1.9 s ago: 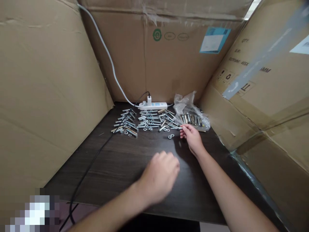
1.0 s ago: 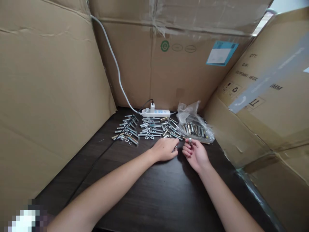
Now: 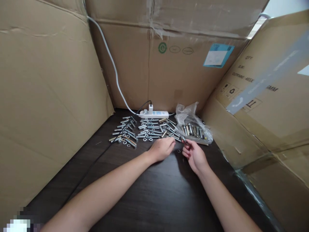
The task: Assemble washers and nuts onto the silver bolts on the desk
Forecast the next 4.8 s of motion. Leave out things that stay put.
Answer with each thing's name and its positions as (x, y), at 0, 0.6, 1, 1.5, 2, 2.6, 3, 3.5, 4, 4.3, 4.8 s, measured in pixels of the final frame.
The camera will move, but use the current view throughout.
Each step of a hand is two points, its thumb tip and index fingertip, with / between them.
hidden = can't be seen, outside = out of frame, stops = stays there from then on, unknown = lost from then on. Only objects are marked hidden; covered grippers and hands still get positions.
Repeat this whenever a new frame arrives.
silver bolt: (185, 142) (184, 142) (182, 142) (174, 146) (173, 147) (172, 148) (187, 141) (186, 146) (183, 147) (181, 148) (177, 150)
left hand: (174, 144)/(173, 146) (177, 149)/(176, 150) (172, 144)/(172, 146) (168, 144)/(169, 148) (169, 148)/(170, 149) (170, 150)/(172, 148) (168, 154)/(171, 150) (165, 150)/(165, 148) (166, 150)/(165, 149) (169, 145)/(167, 149) (168, 146)/(168, 148)
right hand: (187, 140)/(184, 142) (185, 140)/(185, 143) (183, 141)/(183, 144) (175, 145)/(174, 146) (174, 146)/(172, 147) (172, 149)/(170, 149) (187, 139)/(187, 139) (179, 143)/(179, 144) (176, 146)/(176, 147) (174, 148)/(175, 148) (171, 149)/(170, 149)

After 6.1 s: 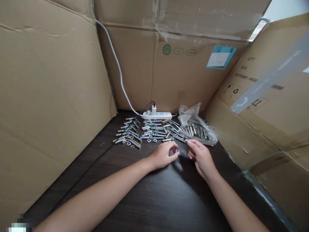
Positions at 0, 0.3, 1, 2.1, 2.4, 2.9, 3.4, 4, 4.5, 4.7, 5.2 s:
silver bolt: (190, 144) (185, 150) (185, 151) (181, 149) (183, 150) stops
left hand: (179, 154)/(178, 151) (176, 145)/(176, 144) (179, 148)/(177, 146) (179, 153)/(182, 144) (177, 147)/(174, 154) (175, 151)/(178, 147) (177, 151)/(177, 150) (176, 152)/(179, 147) (178, 146)/(176, 152) (176, 150)/(177, 150) (177, 146)/(175, 153)
right hand: (188, 142)/(187, 143) (178, 150)/(179, 148) (179, 148)/(178, 150) (181, 148)/(181, 152) (179, 150)/(179, 152) (177, 153)/(178, 149) stops

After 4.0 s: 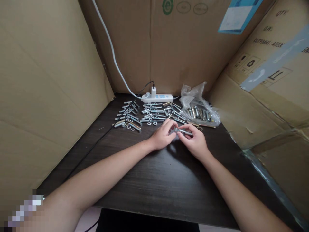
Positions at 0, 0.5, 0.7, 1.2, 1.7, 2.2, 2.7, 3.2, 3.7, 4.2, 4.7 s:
left hand: (176, 133)/(178, 129) (177, 128)/(175, 134) (175, 132)/(177, 131) (177, 128)/(175, 135) (176, 128)/(174, 136) (176, 128)/(173, 135) (177, 130)/(174, 134) (174, 134)/(176, 130) (177, 129)/(172, 135) (174, 131)/(175, 131) (173, 134)/(176, 130)

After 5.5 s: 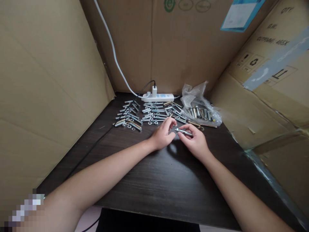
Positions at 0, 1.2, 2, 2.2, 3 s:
silver bolt: (184, 132) (184, 132) (186, 132) (182, 130) (204, 118)
left hand: (173, 133)/(176, 127) (174, 133)/(177, 128) (179, 130)/(179, 134) (178, 130)/(178, 131) (174, 129)/(175, 127)
right hand: (178, 134)/(180, 131) (178, 134)/(180, 131) (179, 132)/(182, 132) (180, 130)/(183, 136) (200, 119)/(199, 118)

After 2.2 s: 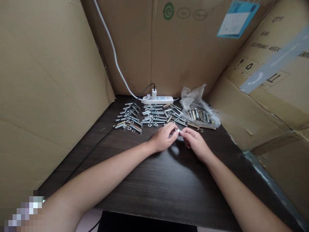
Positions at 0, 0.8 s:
silver bolt: (182, 132) (203, 120)
right hand: (180, 132)/(182, 138) (199, 121)/(199, 120)

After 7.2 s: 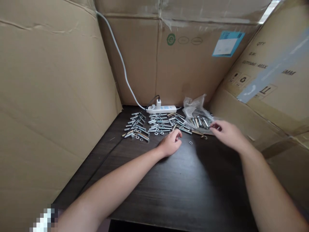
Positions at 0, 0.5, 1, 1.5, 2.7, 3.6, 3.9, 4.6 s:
gold-sleeved bolt: (198, 133) (198, 133) (199, 133) (201, 129) (190, 137) (173, 135) stops
left hand: (178, 142)/(181, 139) (179, 142)/(182, 140) (178, 141)/(182, 140) (178, 142)/(182, 140) (188, 145)/(186, 138) (178, 138)/(180, 139) (175, 133)/(178, 138) (178, 136)/(174, 148)
right hand: (214, 129)/(212, 127) (213, 135)/(211, 135) (210, 136)/(208, 136) (207, 132)/(207, 131) (185, 139)/(179, 139) (200, 134)/(197, 134) (207, 137)/(205, 136) (206, 140)/(205, 138)

